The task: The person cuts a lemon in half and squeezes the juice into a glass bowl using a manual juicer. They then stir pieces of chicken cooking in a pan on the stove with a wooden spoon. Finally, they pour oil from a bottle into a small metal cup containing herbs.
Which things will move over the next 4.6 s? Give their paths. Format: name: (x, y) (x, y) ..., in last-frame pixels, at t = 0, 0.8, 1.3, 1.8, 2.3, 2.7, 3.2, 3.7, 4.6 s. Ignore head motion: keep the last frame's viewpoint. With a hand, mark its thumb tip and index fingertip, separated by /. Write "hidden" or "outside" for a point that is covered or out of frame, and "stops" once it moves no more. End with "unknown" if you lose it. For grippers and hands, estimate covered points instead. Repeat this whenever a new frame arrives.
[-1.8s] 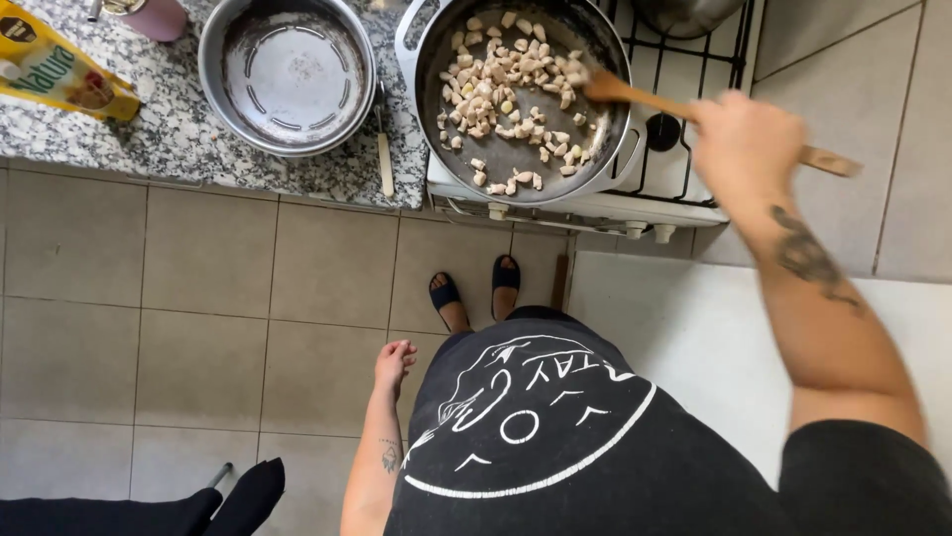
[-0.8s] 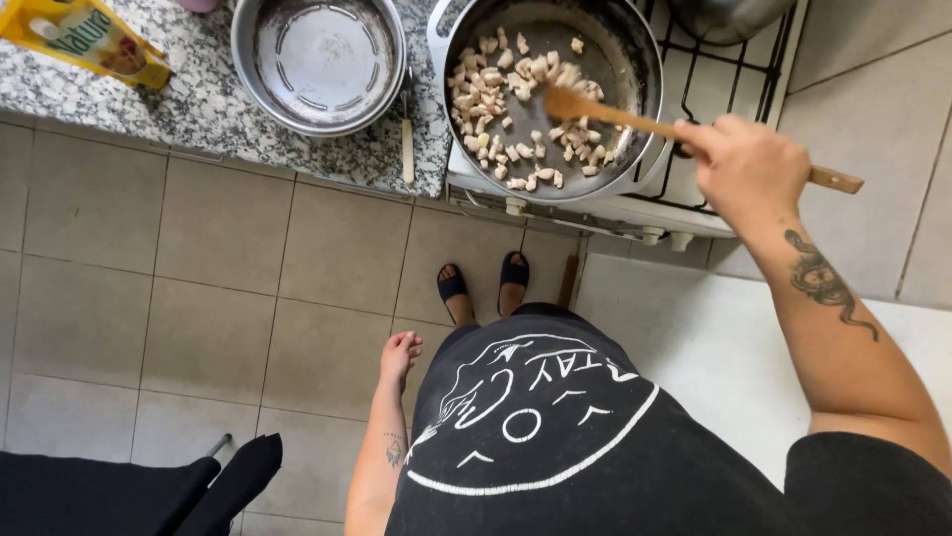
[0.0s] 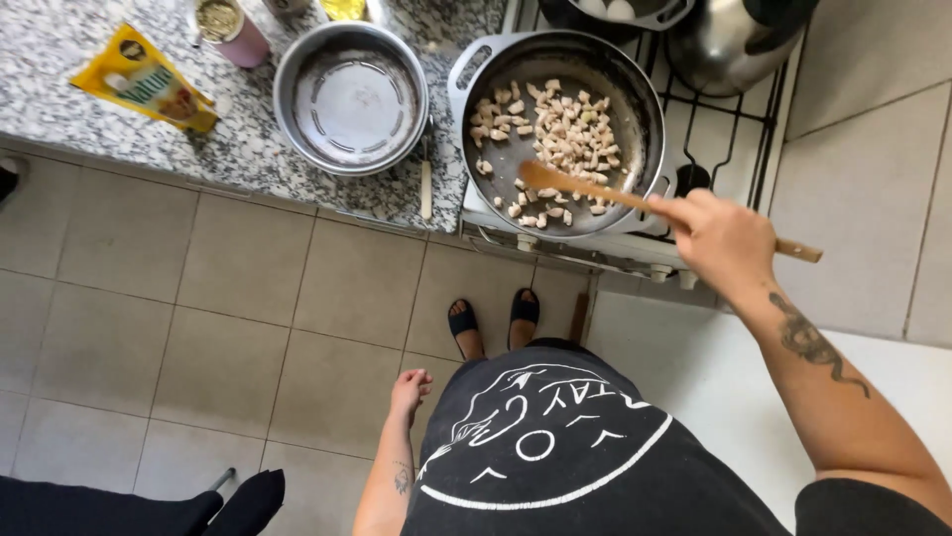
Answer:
wooden spoon: (666, 211) (631, 154) (637, 124) (636, 200) (628, 249) (718, 225) (694, 198) (663, 202) (604, 148)
right hand: (664, 214)/(647, 210) (635, 157)/(619, 152) (640, 132)/(630, 125) (652, 215)/(642, 200) (640, 258)/(629, 246) (718, 224)/(704, 219) (693, 205)/(683, 196) (664, 214)/(652, 200) (614, 155)/(602, 147)

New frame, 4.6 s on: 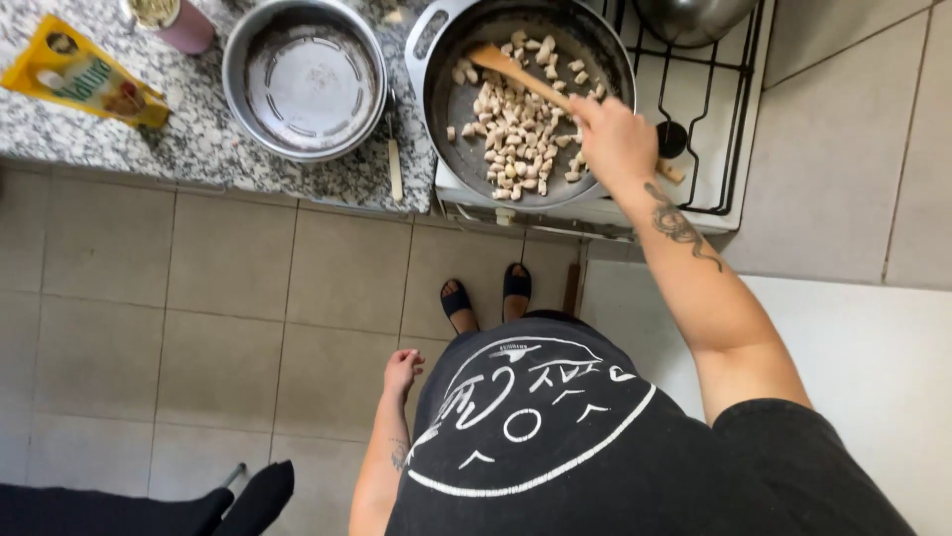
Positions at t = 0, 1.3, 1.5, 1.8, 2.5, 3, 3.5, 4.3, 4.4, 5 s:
wooden spoon: (573, 110) (592, 194) (628, 183) (776, 158) (734, 130) (671, 121) (654, 147) (665, 211) (676, 216) (712, 144)
right hand: (584, 117)/(572, 109) (609, 205)/(596, 193) (632, 191)/(621, 177) (745, 160)/(725, 165) (715, 127)/(698, 114) (658, 112)/(646, 110) (648, 148)/(639, 137) (649, 219)/(645, 212) (661, 214)/(657, 209) (691, 145)/(700, 147)

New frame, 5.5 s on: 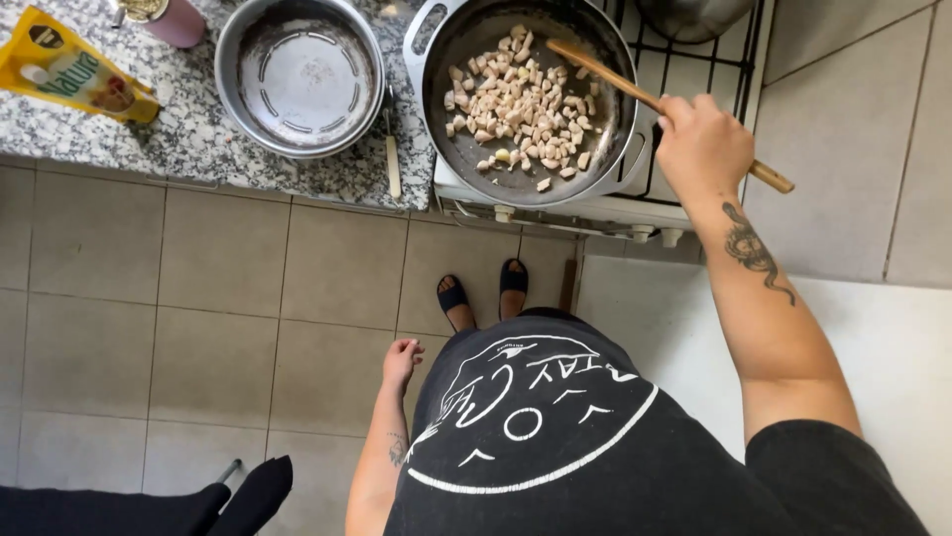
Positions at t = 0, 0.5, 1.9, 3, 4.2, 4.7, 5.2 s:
wooden spoon: (666, 113) (629, 122) (587, 174) (577, 112) (652, 214) (689, 196) (676, 184)
right hand: (663, 112)/(661, 103) (642, 140)/(615, 112) (608, 194)/(581, 172) (594, 127)/(568, 99) (652, 221)/(640, 211) (687, 191)/(683, 185) (676, 200)/(658, 177)

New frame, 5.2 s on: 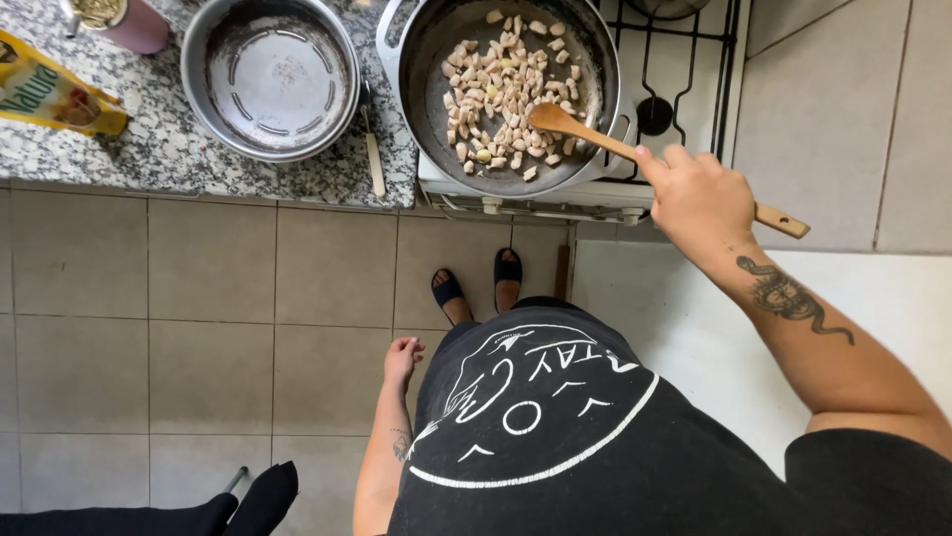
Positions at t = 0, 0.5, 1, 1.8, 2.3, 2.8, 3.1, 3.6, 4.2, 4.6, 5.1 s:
wooden spoon: (663, 168) (643, 171) (642, 175) (618, 177) (628, 177) (573, 144) (600, 125) (604, 111) (651, 180) (632, 199) (722, 149)
right hand: (664, 185)/(645, 163) (623, 164)/(622, 157) (620, 162)/(631, 175) (633, 192)/(603, 167) (633, 192)/(603, 163) (588, 164)/(562, 138) (599, 148)/(581, 127) (606, 121)/(594, 101) (646, 186)/(641, 167) (639, 202)/(629, 181) (714, 158)/(680, 154)

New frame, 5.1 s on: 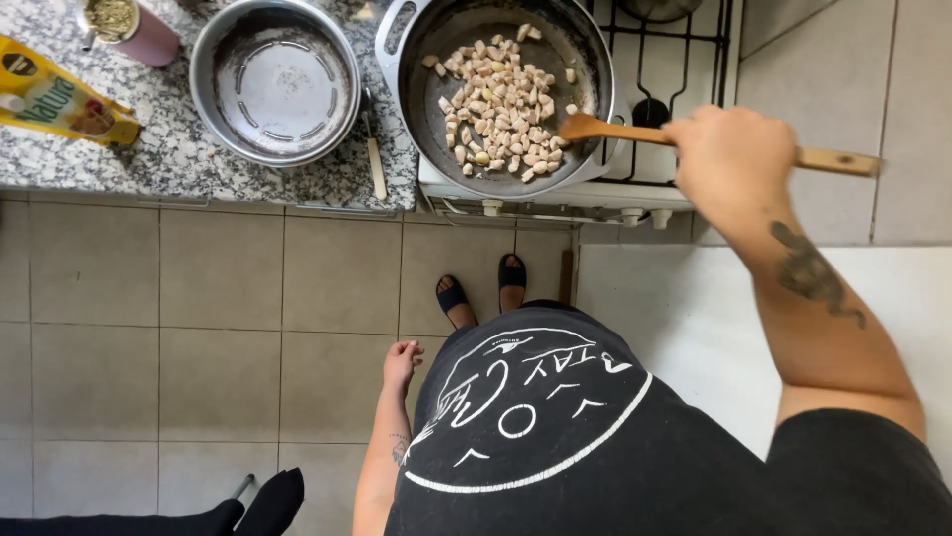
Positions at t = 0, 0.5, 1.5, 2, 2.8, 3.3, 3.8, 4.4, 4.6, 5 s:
wooden spoon: (714, 144) (684, 173) (636, 157) (621, 95) (638, 136) (573, 120) (605, 178) (607, 161) (615, 161) (674, 145)
left hand: (414, 343)/(417, 346) (418, 348)/(420, 351) (417, 342)/(418, 344) (415, 339)/(418, 343) (417, 350)/(418, 353) (420, 361)/(421, 363) (417, 351)/(419, 353) (418, 346)/(420, 348) (415, 332)/(417, 335) (429, 137)/(437, 144)
right hand: (706, 152)/(674, 150) (662, 179)/(651, 186) (647, 168)/(620, 138) (635, 112)/(616, 89) (626, 140)/(613, 118) (574, 136)/(547, 112) (605, 185)/(578, 170) (612, 165)/(595, 155) (618, 166)/(601, 152) (702, 164)/(698, 138)

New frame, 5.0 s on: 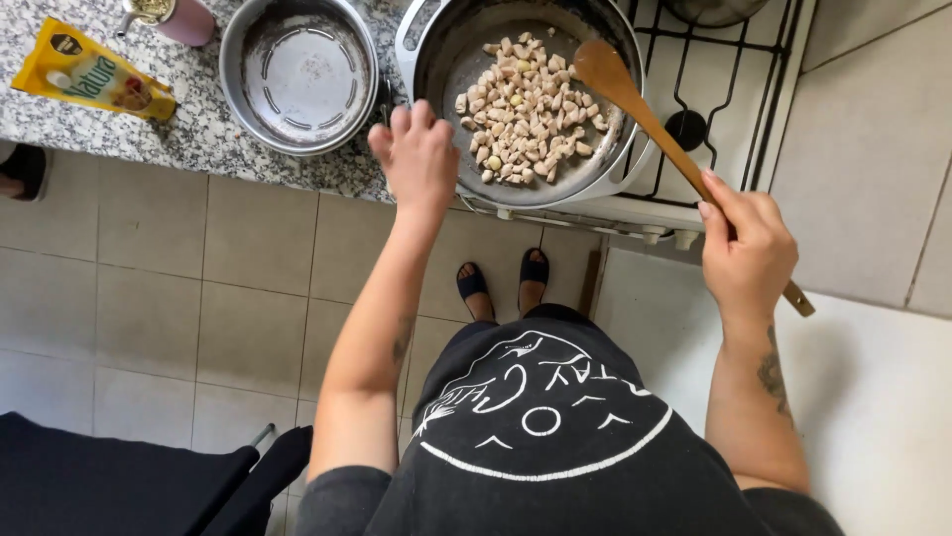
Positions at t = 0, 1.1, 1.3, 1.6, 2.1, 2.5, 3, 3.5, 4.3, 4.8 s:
wooden spoon: (692, 174) (728, 145) (726, 151) (692, 131) (688, 143) stops
left hand: (435, 142)/(440, 151) (341, 285)/(341, 307) (408, 389)/(394, 367) (450, 421)/(445, 408) (448, 351)/(472, 364) (455, 309)/(463, 327) (377, 344)/(365, 326) (170, 270)/(146, 258) (61, 45)/(10, 42) (105, 9)/outside
right hand: (712, 204)/(710, 176) (731, 215)/(753, 187) (727, 213)/(745, 193) (711, 172)/(719, 151) (635, 279)/(635, 285) (615, 305)/(620, 319) (352, 320)/(351, 328) (174, 273)/(165, 235) outside outside

